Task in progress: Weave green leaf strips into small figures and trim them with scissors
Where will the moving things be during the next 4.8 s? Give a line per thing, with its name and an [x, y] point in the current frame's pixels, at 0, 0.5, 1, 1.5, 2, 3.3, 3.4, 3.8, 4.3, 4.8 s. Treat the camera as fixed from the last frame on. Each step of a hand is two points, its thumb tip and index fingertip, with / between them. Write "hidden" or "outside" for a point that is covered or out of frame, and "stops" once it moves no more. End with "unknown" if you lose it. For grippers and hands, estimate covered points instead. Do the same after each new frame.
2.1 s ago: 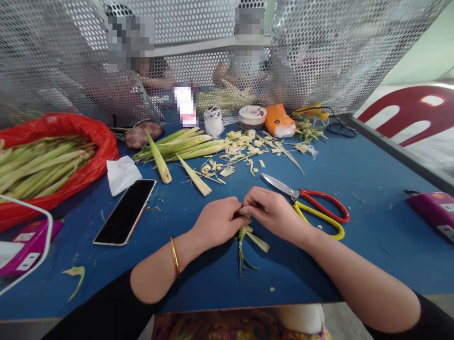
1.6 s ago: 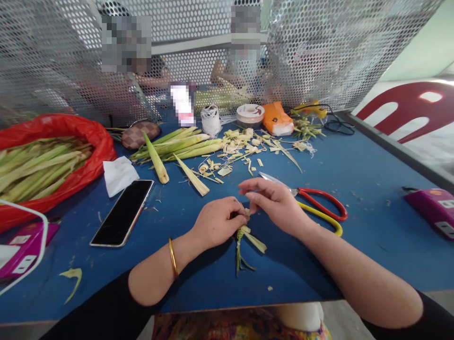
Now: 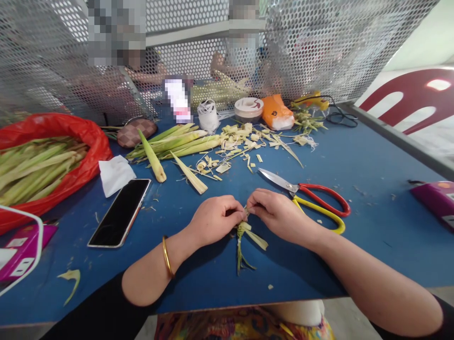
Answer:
woven green leaf figure: [243, 229] [242, 227] [243, 227] [241, 225] [238, 220] [239, 215] [239, 215] [239, 221] [238, 217] [238, 216]
left hand: [241, 214]/[245, 222] [241, 212]/[245, 221] [243, 216]/[244, 220] [239, 209]/[243, 213] [240, 204]/[240, 209] [238, 203]/[239, 208] [239, 202]/[239, 208] [247, 206]/[239, 206] [240, 201]/[244, 202] [244, 203]/[241, 205]
right hand: [255, 207]/[252, 214] [255, 210]/[251, 217] [257, 208]/[249, 210] [255, 211]/[247, 208] [249, 206]/[238, 201] [251, 204]/[243, 199] [253, 206]/[244, 199] [252, 207]/[244, 198] [248, 205]/[242, 195] [250, 205]/[242, 195]

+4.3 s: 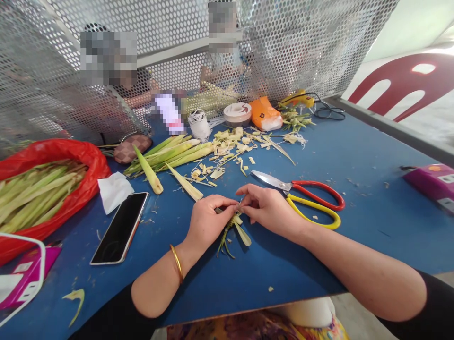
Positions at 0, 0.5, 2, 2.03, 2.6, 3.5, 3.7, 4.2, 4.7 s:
left hand: [235, 205]/[239, 206] [240, 207]/[237, 209] [232, 210]/[235, 199] [231, 210]/[235, 200] [236, 207]/[232, 195] [233, 207]/[227, 223] [229, 208]/[229, 216] [227, 204]/[224, 203] [227, 196]/[225, 203]
right hand: [244, 209]/[236, 199] [245, 209]/[237, 199] [251, 207]/[239, 197] [251, 207]/[239, 197] [250, 204]/[240, 197] [247, 211]/[239, 208] stops

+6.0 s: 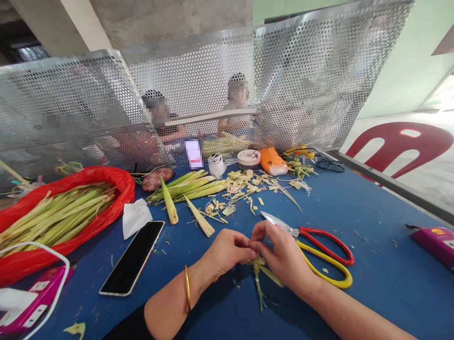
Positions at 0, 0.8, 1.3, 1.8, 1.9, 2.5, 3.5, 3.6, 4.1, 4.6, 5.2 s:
woven green leaf figure: [258, 263] [260, 262] [257, 254] [261, 255] [260, 254] [257, 253] stops
left hand: [257, 254]/[255, 255] [258, 246]/[255, 250] [257, 240]/[253, 243] [261, 241]/[254, 244] [259, 239]/[253, 242] [259, 244]/[252, 244] [249, 239]/[248, 243] [251, 238]/[250, 241] [250, 236]/[250, 240] [247, 240]/[248, 249] [251, 239]/[250, 245]
right hand: [256, 241]/[256, 241] [258, 245]/[258, 252] [259, 244]/[260, 253] [261, 239]/[255, 245] [262, 239]/[258, 245] [259, 246]/[257, 250] [260, 240]/[249, 235] [261, 240]/[247, 236] [261, 236]/[257, 239] [273, 230]/[270, 232] [261, 230]/[262, 235]

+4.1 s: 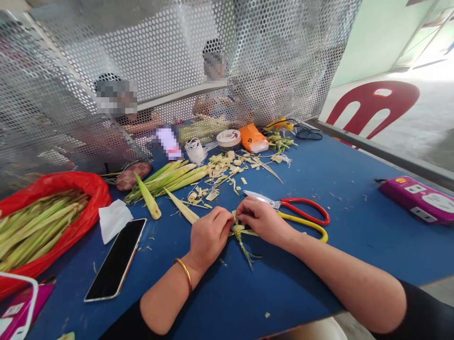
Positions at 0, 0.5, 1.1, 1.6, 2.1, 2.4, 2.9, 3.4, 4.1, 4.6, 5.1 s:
woven green leaf figure: [238, 230] [239, 228] [238, 230] [234, 228] [221, 242] [215, 220] [211, 224] [201, 218] [182, 211] [180, 207] [188, 207]
scissors with red and yellow handles: [279, 205] [279, 205] [279, 205] [279, 205] [279, 205] [279, 205] [279, 205] [279, 205] [253, 195] [225, 215] [228, 216]
left hand: [232, 218]/[233, 222] [229, 223]/[231, 231] [232, 221]/[231, 226] [230, 218]/[230, 222] [227, 219]/[226, 221] [218, 211]/[221, 212] [220, 218]/[223, 224] [209, 214]/[209, 218] [190, 198]/[189, 209] [179, 192]/[184, 200] [187, 197]/[193, 202]
right hand: [244, 216]/[239, 219] [255, 208]/[251, 211] [243, 211]/[243, 215] [237, 217]/[236, 219] [218, 232]/[226, 233] [210, 212]/[221, 213] [214, 215]/[223, 218] [252, 196]/[252, 194] [248, 217]/[242, 200] [219, 234]/[219, 218] [219, 234]/[218, 223]

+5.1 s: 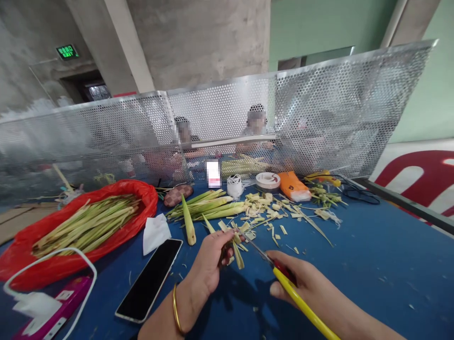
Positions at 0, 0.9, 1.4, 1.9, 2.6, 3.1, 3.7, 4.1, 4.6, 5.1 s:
woven green leaf figure: [236, 241] [234, 242] [232, 237] [229, 233] [231, 235] [232, 235] [233, 236] [229, 233] [268, 264] [276, 261]
scissors with red and yellow handles: [274, 265] [274, 264] [277, 253] [274, 259] [274, 260] [273, 260] [272, 262] [281, 245] [281, 241] [291, 238]
left hand: [238, 230]/[239, 237] [239, 229]/[238, 239] [232, 229]/[234, 225] [232, 222]/[229, 221] [231, 224]/[229, 227] [236, 226]/[230, 230] [231, 223]/[230, 229] [231, 224]/[228, 226] [261, 277]/[271, 267] [273, 281]/[274, 261]
right hand: [268, 285]/[263, 270] [265, 280]/[262, 275] [274, 264]/[264, 254] [286, 263]/[268, 262] [283, 252]/[265, 273] [278, 251]/[261, 271] [275, 255]/[260, 272] [299, 242]/[266, 251] [277, 252]/[267, 242] [278, 257]/[273, 235]

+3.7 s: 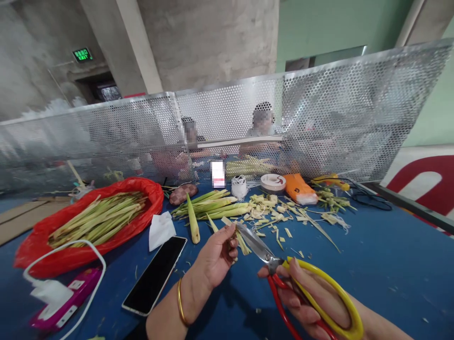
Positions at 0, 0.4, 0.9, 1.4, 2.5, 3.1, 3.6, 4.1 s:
woven green leaf figure: [238, 236] [234, 233] [273, 265] [281, 263] [246, 239] [232, 232] stops
scissors with red and yellow handles: [277, 263] [287, 247] [286, 243] [296, 240] [293, 241] [288, 260] stops
left hand: [236, 223]/[234, 228] [236, 223]/[233, 226] [266, 278]/[276, 269] [277, 283]/[279, 263] [251, 238]/[252, 239] [232, 225]/[235, 226] [237, 228]/[240, 228] [237, 227]/[240, 228]
right hand: [280, 257]/[264, 273] [305, 244]/[271, 252] [282, 254]/[272, 243] [284, 259]/[278, 237] [292, 257]/[283, 238] [294, 296]/[278, 255] [284, 286]/[278, 252] [284, 282]/[278, 257]

